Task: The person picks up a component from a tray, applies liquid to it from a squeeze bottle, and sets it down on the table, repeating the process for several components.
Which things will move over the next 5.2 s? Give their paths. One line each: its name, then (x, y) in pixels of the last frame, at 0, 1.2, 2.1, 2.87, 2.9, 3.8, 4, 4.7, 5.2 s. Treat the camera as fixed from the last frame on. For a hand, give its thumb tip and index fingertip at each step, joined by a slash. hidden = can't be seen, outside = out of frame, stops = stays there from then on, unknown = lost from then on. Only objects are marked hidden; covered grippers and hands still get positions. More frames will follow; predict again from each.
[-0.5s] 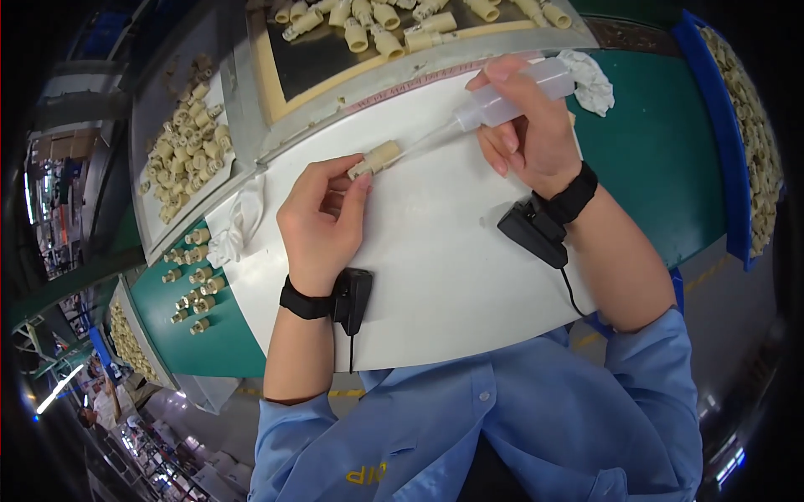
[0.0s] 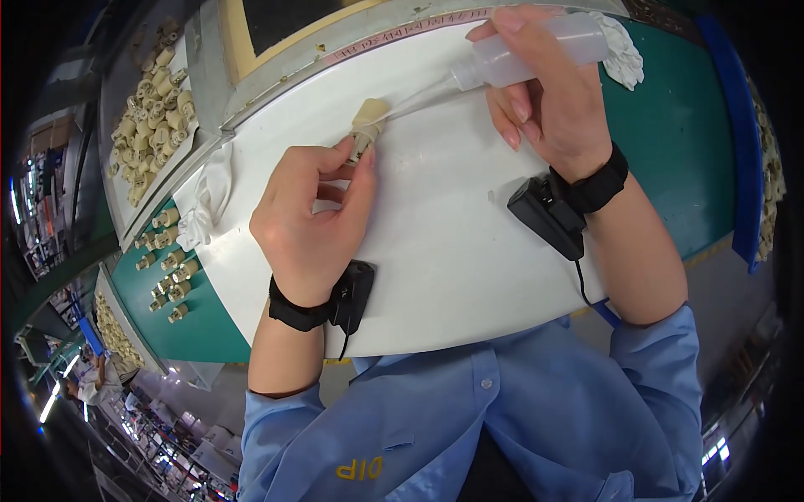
cream cylindrical plastic component: (366, 128) (361, 128) (359, 130) (356, 123) (355, 124) (349, 126) (349, 126) (348, 126) (339, 132)
translucent squeeze bottle with long nozzle: (525, 55) (510, 61) (489, 68) (478, 78) (477, 79) (466, 85) (466, 85) (461, 85) (427, 79)
left hand: (366, 155)/(345, 157) (363, 152)/(341, 150) (364, 153)/(350, 136) (361, 157)/(342, 155) (361, 157)/(341, 156) (354, 152)/(335, 158) (354, 150)/(336, 159) (353, 149)/(334, 161) (324, 155)/(309, 153)
right hand: (508, 15)/(482, 44) (482, 12)/(471, 47) (482, 12)/(477, 51) (486, 15)/(486, 60) (485, 14)/(485, 61) (481, 16)/(475, 58) (479, 16)/(474, 56) (478, 15)/(472, 58) outside/(508, 38)

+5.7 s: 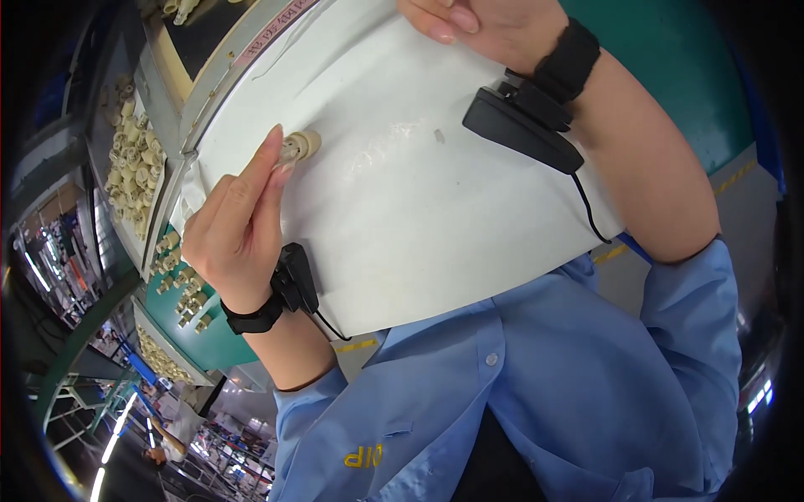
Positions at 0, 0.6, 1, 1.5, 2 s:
cream cylindrical plastic component: (299, 147) (296, 143) (300, 138) (305, 138) (240, 273)
left hand: (277, 165)/(268, 137) (254, 118)/(312, 122) (259, 123)/(310, 122) (284, 119)/(319, 120) (201, 288)/(240, 253)

